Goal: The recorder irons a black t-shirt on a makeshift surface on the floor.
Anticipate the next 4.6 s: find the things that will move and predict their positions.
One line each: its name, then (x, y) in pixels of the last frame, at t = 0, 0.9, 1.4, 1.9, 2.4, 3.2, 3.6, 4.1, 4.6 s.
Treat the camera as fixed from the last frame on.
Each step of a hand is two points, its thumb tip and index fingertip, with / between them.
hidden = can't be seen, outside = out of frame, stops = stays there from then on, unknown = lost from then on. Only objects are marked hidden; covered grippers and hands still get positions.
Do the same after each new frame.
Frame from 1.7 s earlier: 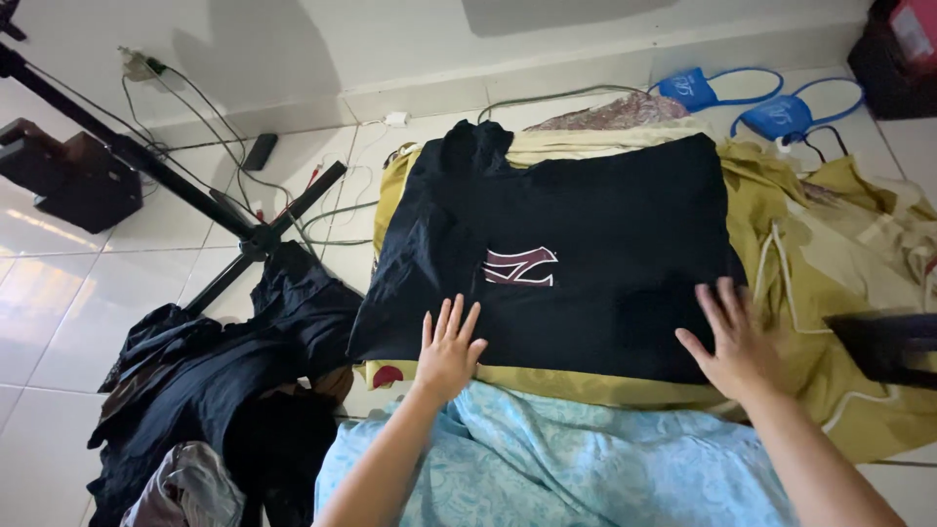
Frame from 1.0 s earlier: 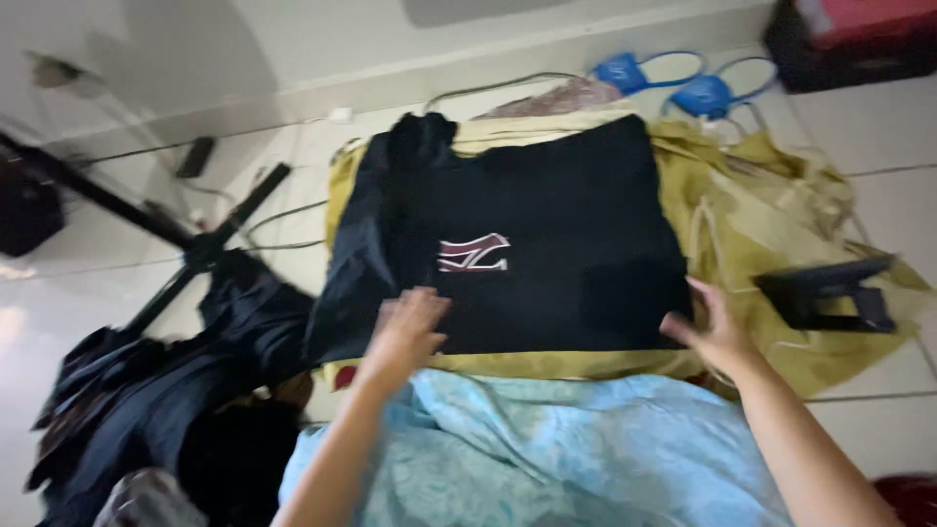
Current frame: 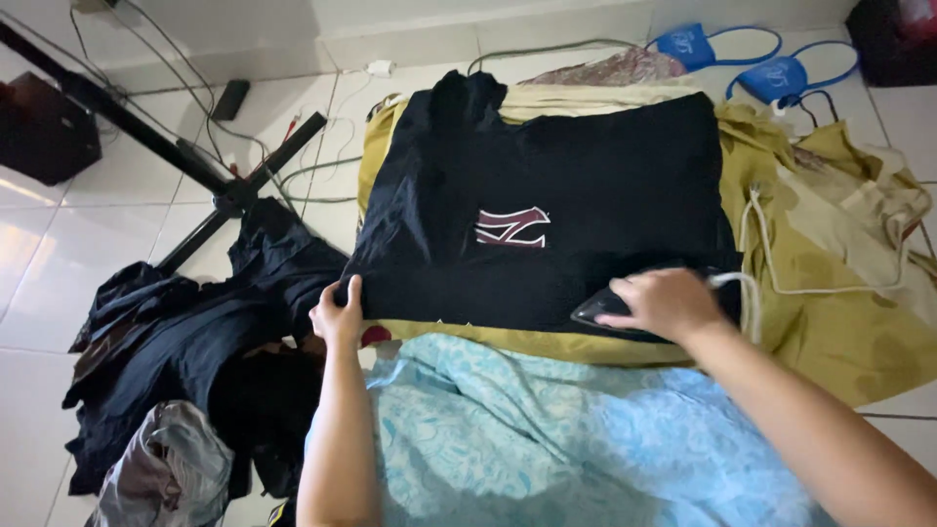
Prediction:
black corded clothes iron: (651, 305) (695, 297) (651, 241) (481, 285) (409, 297) (694, 265) (612, 190) (640, 139) (558, 132)
left hand: (352, 278)/(338, 285) (482, 298)/(483, 264) (426, 270)/(421, 252) (357, 276)/(355, 284) (362, 274)/(365, 285) (365, 257)/(348, 264) (494, 270)/(479, 277) (493, 266)/(475, 271) (479, 251)/(467, 264)
right hand: (603, 312)/(633, 285) (670, 278)/(714, 263) (645, 235)/(689, 203) (496, 291)/(528, 265) (447, 302)/(476, 273) (676, 253)/(720, 233) (610, 209)/(638, 178) (637, 139)/(685, 118) (557, 154)/(589, 131)

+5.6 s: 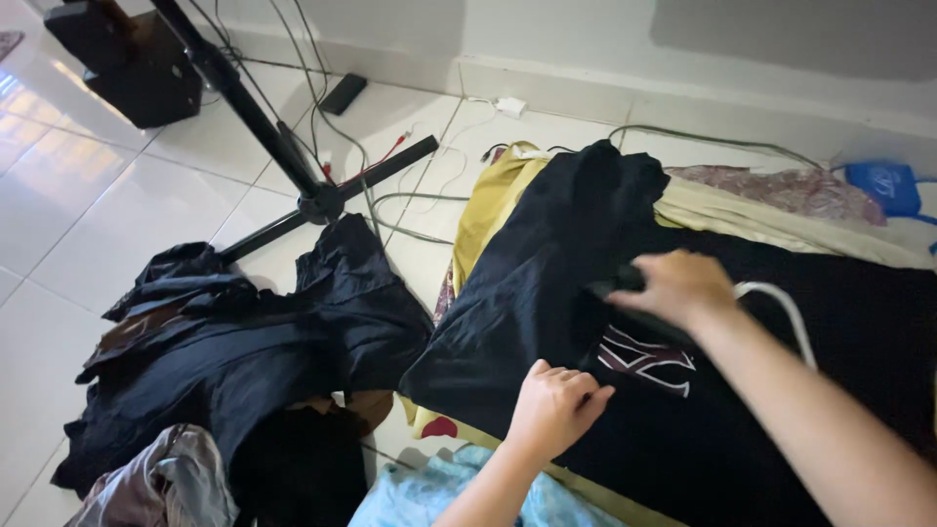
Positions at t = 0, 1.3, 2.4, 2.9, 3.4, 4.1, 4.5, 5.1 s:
black corded clothes iron: (651, 300) (780, 313) hidden hidden hidden hidden hidden hidden
left hand: (609, 394)/(586, 404) (609, 410)/(585, 417) (606, 414)/(596, 414) (541, 278)/(518, 253) (467, 412)/(474, 382) (496, 450)/(497, 421) (443, 486)/(442, 462) (476, 324)/(464, 329)
right hand: (608, 296)/(644, 276) (755, 293)/(804, 273) unknown

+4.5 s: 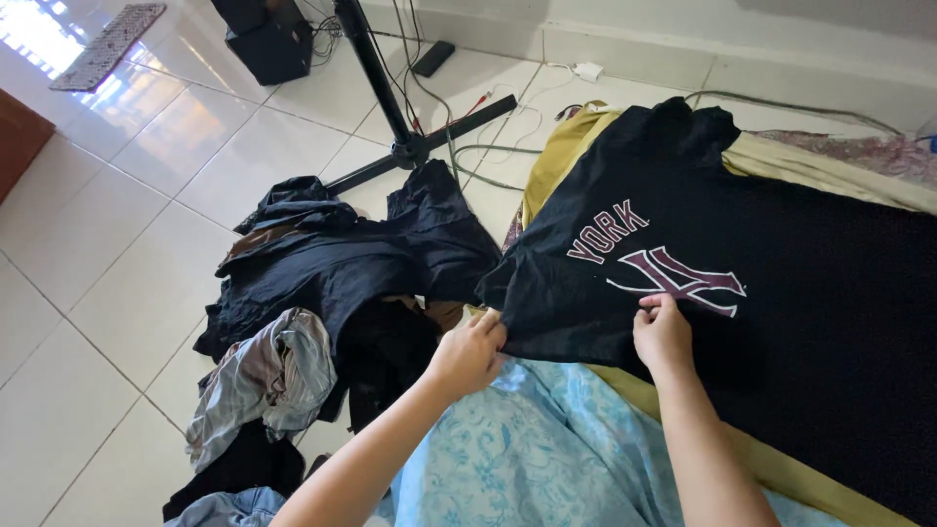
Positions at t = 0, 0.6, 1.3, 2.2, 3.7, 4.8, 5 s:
black t-shirt with NY logo: (725, 305) (726, 301) (729, 302) (726, 305) (716, 295) (713, 273) (714, 272)
left hand: (501, 356)/(502, 338) (533, 253)/(522, 259) (541, 239)/(527, 232) (487, 277)/(487, 280) (485, 275)/(476, 276) (486, 265)/(484, 264) (485, 265)/(483, 265)
right hand: (639, 311)/(646, 303) (642, 303)/(648, 300) (654, 287)/(649, 276) (586, 334)/(607, 278) unknown

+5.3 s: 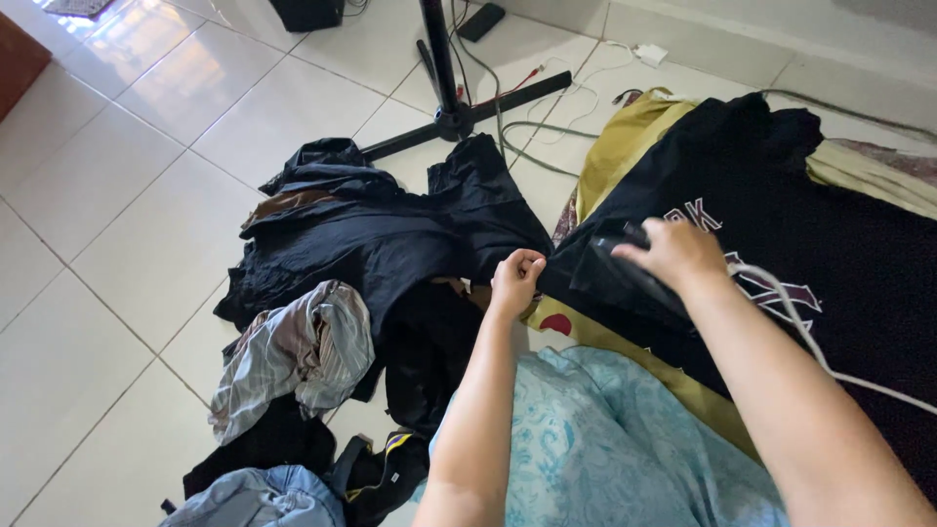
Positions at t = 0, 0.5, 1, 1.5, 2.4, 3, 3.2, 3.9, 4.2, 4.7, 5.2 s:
black t-shirt with NY logo: (776, 296) (782, 304) (760, 314) (760, 314) (777, 331) (779, 368) (767, 361) (822, 386) stops
black corded clothes iron: (647, 268) (827, 327) outside outside outside outside outside outside outside outside outside
left hand: (544, 261)/(540, 260) (569, 269)/(564, 256) (637, 331)/(642, 285) (585, 293)/(561, 260) (548, 283)/(538, 279) (528, 307)/(515, 301) (533, 314)/(512, 301) (674, 364)/(676, 335) (675, 371)/(679, 328) stops
right hand: (614, 249)/(654, 240) (771, 317)/(814, 303) outside outside outside outside outside outside outside outside outside

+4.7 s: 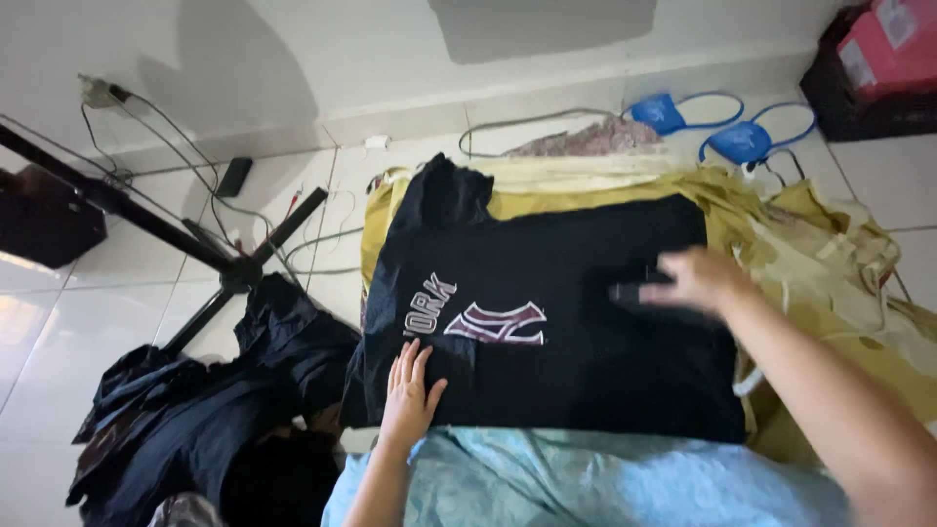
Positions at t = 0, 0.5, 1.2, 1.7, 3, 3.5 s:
black t-shirt with NY logo: (545, 322) (545, 322) (545, 322) (553, 318) (541, 313) (525, 309)
black corded clothes iron: (671, 296) (707, 258) (626, 258) (576, 299) (455, 285) (426, 253)
left hand: (443, 380)/(426, 346) (443, 378)/(427, 345) (432, 369)/(420, 341) (377, 313)/(371, 323) (368, 314)/(377, 327) (361, 314)/(366, 321)
right hand: (642, 297)/(670, 272) (675, 257)/(708, 233) (593, 265)/(626, 250) (559, 305)/(581, 280) (430, 287)/(453, 263) (402, 253)/(426, 233)

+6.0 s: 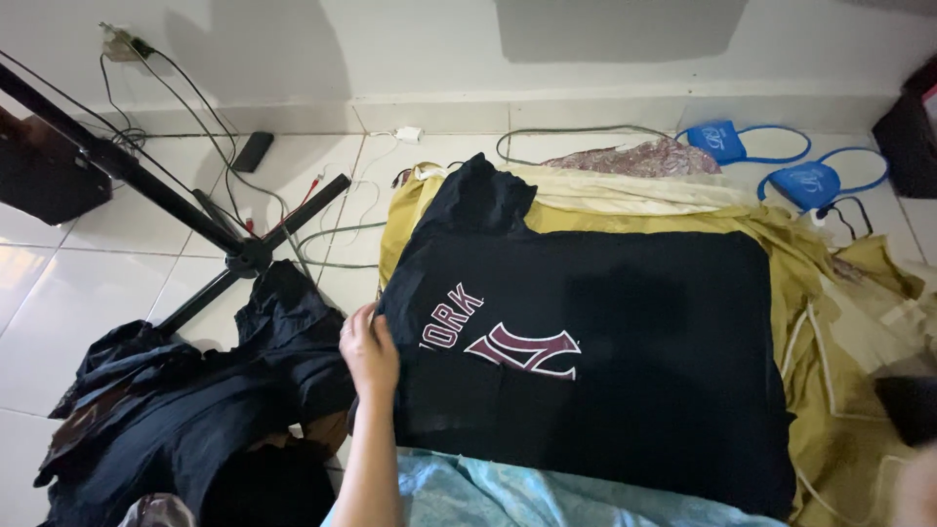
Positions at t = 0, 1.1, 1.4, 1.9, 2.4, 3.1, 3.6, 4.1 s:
black t-shirt with NY logo: (578, 354) (590, 359) (580, 398) (584, 428) (586, 421) (587, 415) stops
left hand: (383, 319)/(376, 305) (444, 210)/(438, 202) (385, 322)/(381, 296) (390, 414)/(375, 411) (380, 402)/(393, 376) (416, 316)/(417, 309) (407, 312)/(403, 308) (392, 311)/(373, 318)
right hand: (888, 421)/(885, 404) (763, 267)/(778, 264) (800, 378)/(809, 361) (797, 441)/(815, 435) (759, 378)/(769, 358) (778, 353)/(782, 352) (801, 344)/(801, 349) (773, 353)/(761, 350)

